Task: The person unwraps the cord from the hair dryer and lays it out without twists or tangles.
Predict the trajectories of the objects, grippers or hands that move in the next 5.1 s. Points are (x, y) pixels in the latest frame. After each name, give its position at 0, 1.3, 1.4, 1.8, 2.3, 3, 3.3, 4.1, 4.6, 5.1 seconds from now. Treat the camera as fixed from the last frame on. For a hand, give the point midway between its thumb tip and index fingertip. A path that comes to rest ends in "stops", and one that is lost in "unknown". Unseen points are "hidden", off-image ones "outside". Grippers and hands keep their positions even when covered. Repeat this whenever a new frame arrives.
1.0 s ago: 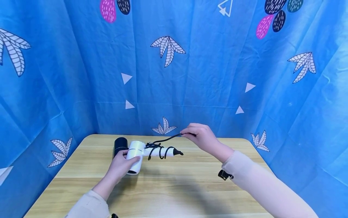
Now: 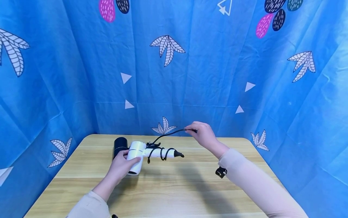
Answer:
right hand: (183, 131) (188, 148) (188, 150) (189, 155) (189, 161) (187, 167) (186, 167) (186, 155) (183, 149) (181, 139)

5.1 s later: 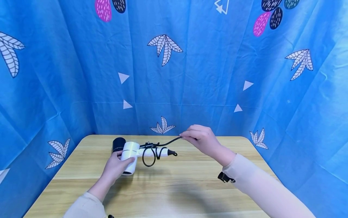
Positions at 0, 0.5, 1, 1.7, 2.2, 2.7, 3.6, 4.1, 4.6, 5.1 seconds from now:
right hand: (179, 138) (180, 130) (184, 123) (190, 120) (193, 124) (197, 129) (202, 142) (205, 149) (210, 153) (214, 158)

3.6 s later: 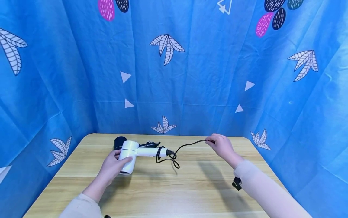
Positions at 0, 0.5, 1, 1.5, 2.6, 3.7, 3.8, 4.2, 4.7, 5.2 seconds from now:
right hand: (203, 142) (207, 149) (211, 153) (215, 158) (219, 167) stops

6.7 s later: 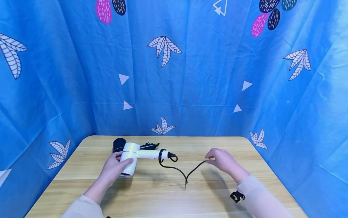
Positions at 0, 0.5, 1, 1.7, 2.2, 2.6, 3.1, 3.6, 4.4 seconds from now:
right hand: (205, 161) (197, 162) (189, 164) (179, 169) (176, 172) (176, 173) (179, 171) (180, 166) (183, 152)

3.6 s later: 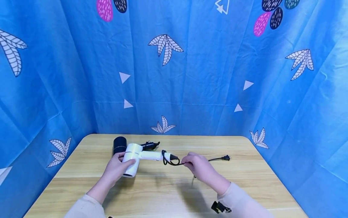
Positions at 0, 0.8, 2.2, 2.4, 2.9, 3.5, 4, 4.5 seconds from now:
right hand: (181, 165) (183, 151) (179, 162) (180, 166) (177, 172) (178, 173) (179, 164) (182, 153)

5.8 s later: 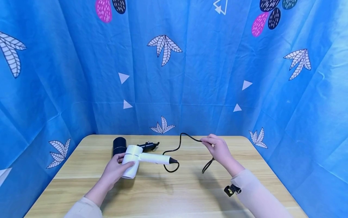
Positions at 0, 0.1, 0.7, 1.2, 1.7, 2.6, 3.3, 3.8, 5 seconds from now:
white hair dryer with black cord: (140, 157) (140, 156) (136, 155) (134, 154) (130, 154) (125, 155) (117, 157) (109, 156) (99, 164)
left hand: (126, 158) (126, 158) (123, 157) (120, 156) (116, 157) (111, 158) (102, 158) (93, 159) (81, 165)
right hand: (199, 142) (201, 142) (210, 144) (215, 144) (222, 145) (233, 145) (237, 147) (239, 149) (229, 164)

